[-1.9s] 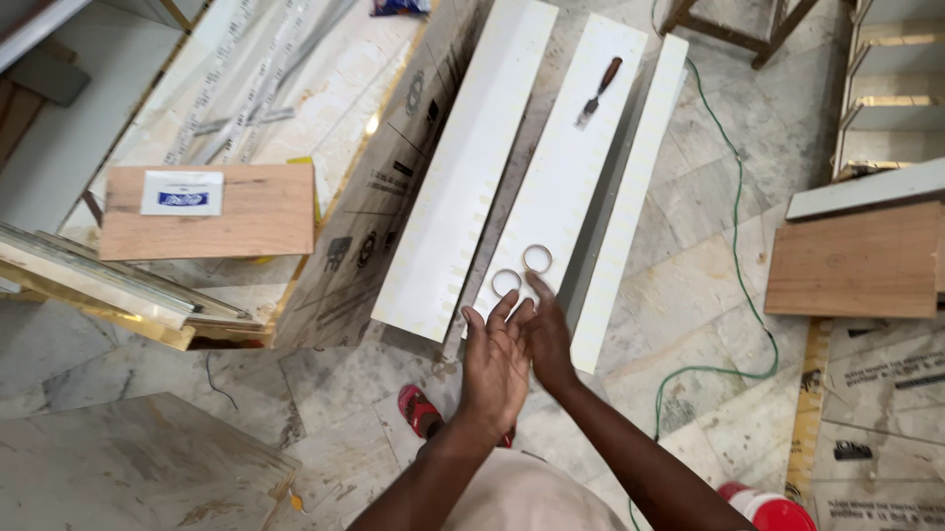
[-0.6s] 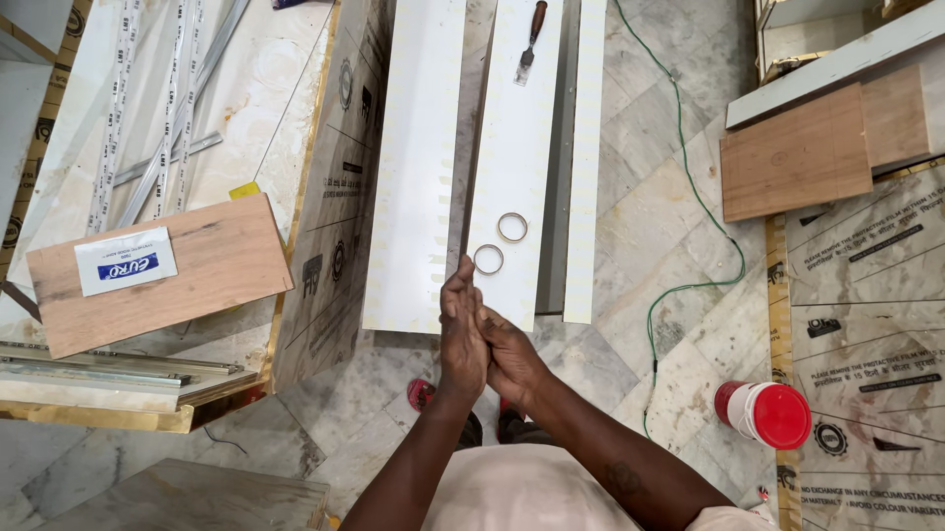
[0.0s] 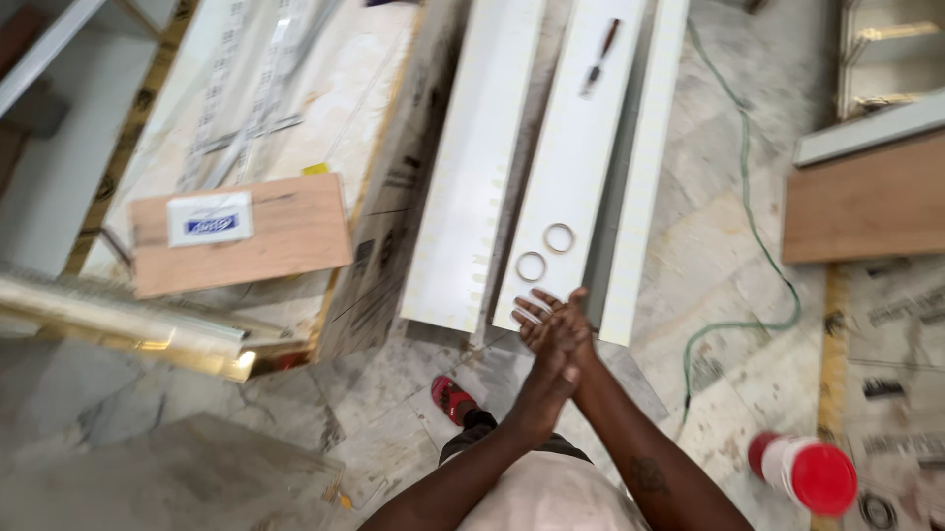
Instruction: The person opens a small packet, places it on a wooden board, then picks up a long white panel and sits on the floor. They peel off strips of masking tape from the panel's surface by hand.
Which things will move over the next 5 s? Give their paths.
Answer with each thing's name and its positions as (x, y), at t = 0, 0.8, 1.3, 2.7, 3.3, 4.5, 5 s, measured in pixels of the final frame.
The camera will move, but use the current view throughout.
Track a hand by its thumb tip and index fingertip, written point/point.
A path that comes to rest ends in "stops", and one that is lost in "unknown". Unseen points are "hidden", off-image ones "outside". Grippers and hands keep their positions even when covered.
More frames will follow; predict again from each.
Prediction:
long white laminated drawer panel: (472, 148) (472, 148) (472, 148) (493, 200) (491, 230) (484, 371) (475, 420)
left hand: (574, 364)/(570, 316) (593, 384)/(554, 359) (562, 468)/(524, 456) (468, 333)/(464, 339) (466, 394)/(465, 398) outside outside
right hand: (582, 287)/(536, 293) (522, 342)/(485, 353) (557, 442)/(541, 484) (500, 352)/(500, 343) (489, 333)/(498, 331) outside/(467, 526) outside

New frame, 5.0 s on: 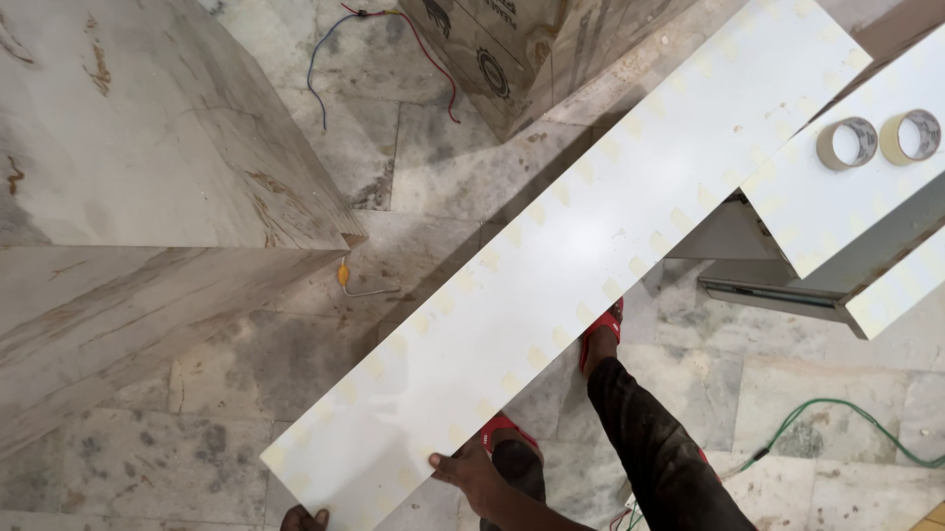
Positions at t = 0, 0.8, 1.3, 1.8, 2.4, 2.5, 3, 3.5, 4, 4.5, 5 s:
long white laminated drawer panel: (569, 258) (569, 258) (553, 278) (532, 311) (478, 349) (467, 356) (489, 350) (481, 317) (432, 338) stops
left hand: (334, 459)/(330, 463) (408, 354)/(383, 337) (431, 306)/(418, 315) (370, 400)/(361, 405) (485, 391)/(452, 366) (489, 382)/(459, 357) (495, 376)/(474, 350) (500, 358)/(467, 328) (535, 284)/(517, 256) (535, 279)/(520, 254) (533, 276)/(517, 253)
right hand: (427, 452)/(431, 437) (505, 380)/(514, 361) (578, 299)/(578, 302) (513, 388)/(518, 387) (499, 460)/(497, 457) (528, 397)/(525, 392) (547, 310)/(541, 288) (577, 268)/(566, 272) (564, 263)/(564, 270) (570, 255)/(565, 264) (571, 265)/(564, 262)

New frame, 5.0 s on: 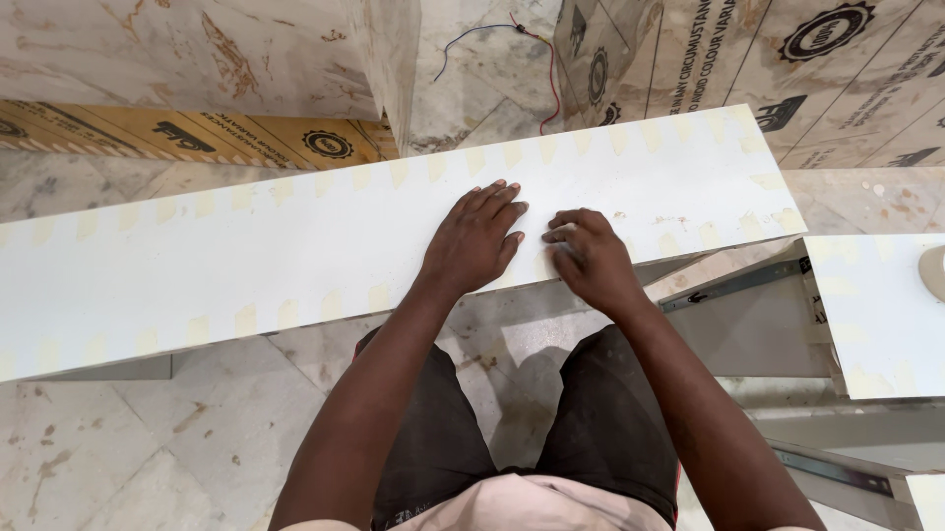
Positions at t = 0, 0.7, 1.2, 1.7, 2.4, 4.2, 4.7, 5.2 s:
left hand: (519, 233)/(521, 205) (527, 267)/(523, 230) (398, 307)/(405, 269) (264, 468)/(209, 470) (271, 398)/(258, 395) (249, 397)/(247, 359) (593, 408)/(620, 373) (589, 406)/(609, 377)
right hand: (559, 250)/(555, 240) (562, 263)/(577, 227) (534, 284)/(513, 228) (528, 300)/(502, 242) (487, 313)/(454, 281) (432, 422)/(412, 401) (645, 393)/(636, 376) (645, 395)/(634, 379)

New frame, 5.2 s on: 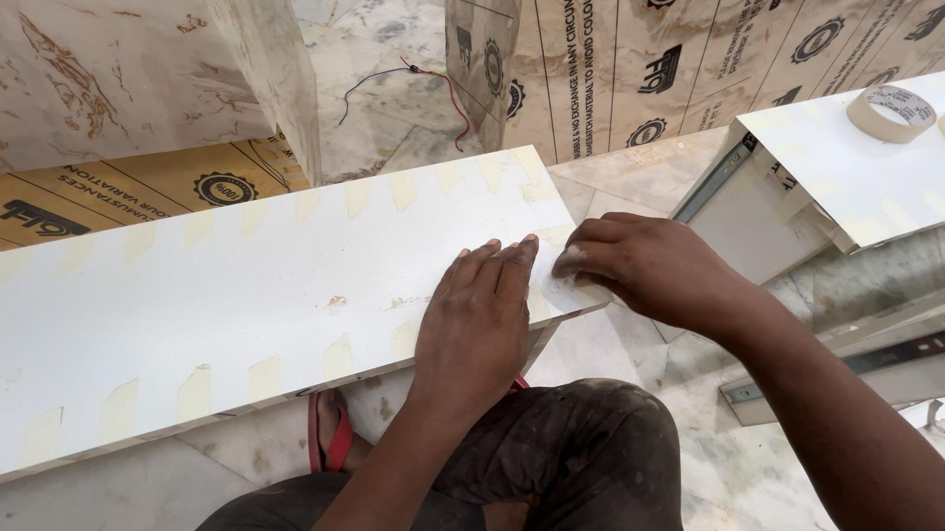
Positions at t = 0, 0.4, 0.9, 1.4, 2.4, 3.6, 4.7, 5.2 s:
crumpled wad of masking tape: (563, 294) (564, 287) (598, 280) (614, 298) (582, 319) (527, 293) (522, 296) (513, 287)
strip of masking tape: hidden hidden hidden hidden hidden (608, 286) (606, 290) (601, 322)
left hand: (515, 289)/(524, 244) (522, 288)/(524, 249) (520, 295)/(521, 259) (526, 297)/(524, 262) (566, 349)/(557, 313) (516, 299)/(538, 294) (546, 296)/(543, 287) (538, 286)/(540, 278)
right hand: (582, 276)/(567, 267) (593, 276)/(560, 267) (618, 266)/(621, 263) (617, 270)/(618, 282) (580, 326)/(602, 339) (622, 270)/(612, 270) (615, 301)/(621, 292) (598, 345)/(603, 344)

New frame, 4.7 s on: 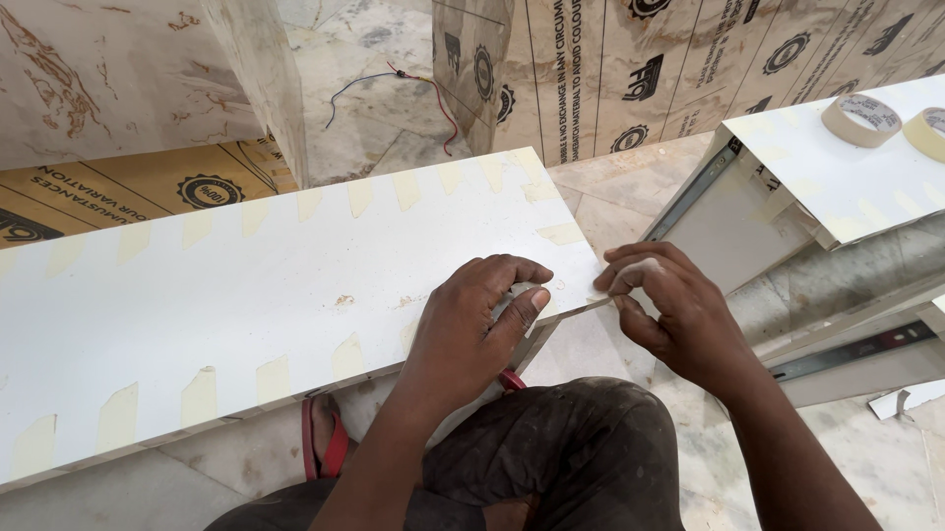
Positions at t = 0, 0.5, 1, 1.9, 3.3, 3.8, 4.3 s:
crumpled wad of masking tape: (520, 292) (512, 283) (534, 272) (531, 271) (513, 241) stops
strip of masking tape: (601, 288) (596, 320) (508, 416) (549, 256) hidden hidden hidden
left hand: (544, 293)/(540, 284) (536, 282)/(537, 275) (546, 284)/(551, 255) (542, 273)/(547, 266) (520, 260)/(518, 207) stops
right hand: (610, 298)/(615, 290) (593, 342)/(597, 341) (546, 406)/(551, 399) (573, 246)/(572, 233) (577, 274)/(572, 265) (566, 284)/(580, 273) (562, 363)/(572, 358)

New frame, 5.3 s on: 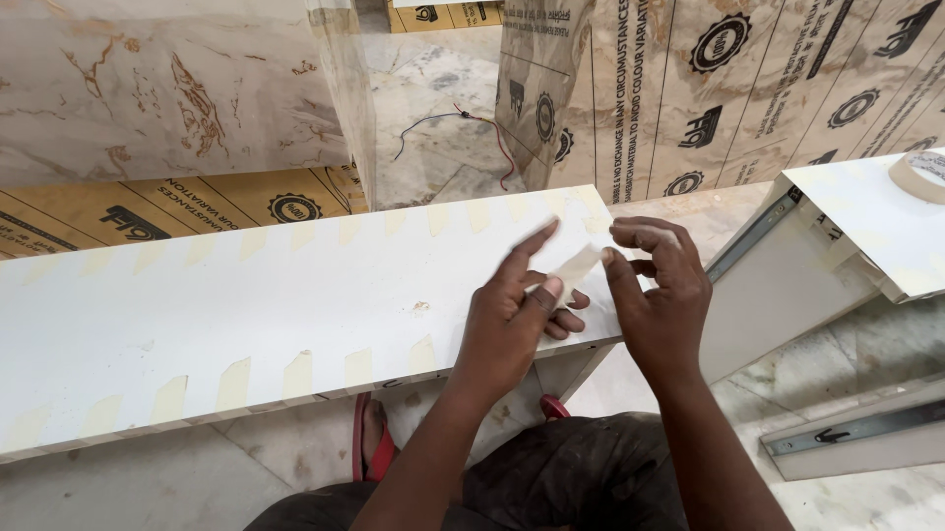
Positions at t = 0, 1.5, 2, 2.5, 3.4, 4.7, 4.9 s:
crumpled wad of masking tape: (552, 288) (527, 254) (538, 257) (547, 262) (575, 289) (465, 259) (464, 253)
left hand: (550, 280)/(556, 234) (528, 268)/(515, 224) (532, 256)/(541, 240) (540, 258)/(554, 238) (573, 292)/(566, 231) (462, 248)/(467, 240) (460, 245)/(464, 248)
right hand: (611, 257)/(616, 246) (553, 333)/(561, 328) (542, 403)/(553, 391) (517, 453)/(520, 441) (589, 246)/(589, 250) (527, 316)/(520, 314) (527, 314)/(523, 318)

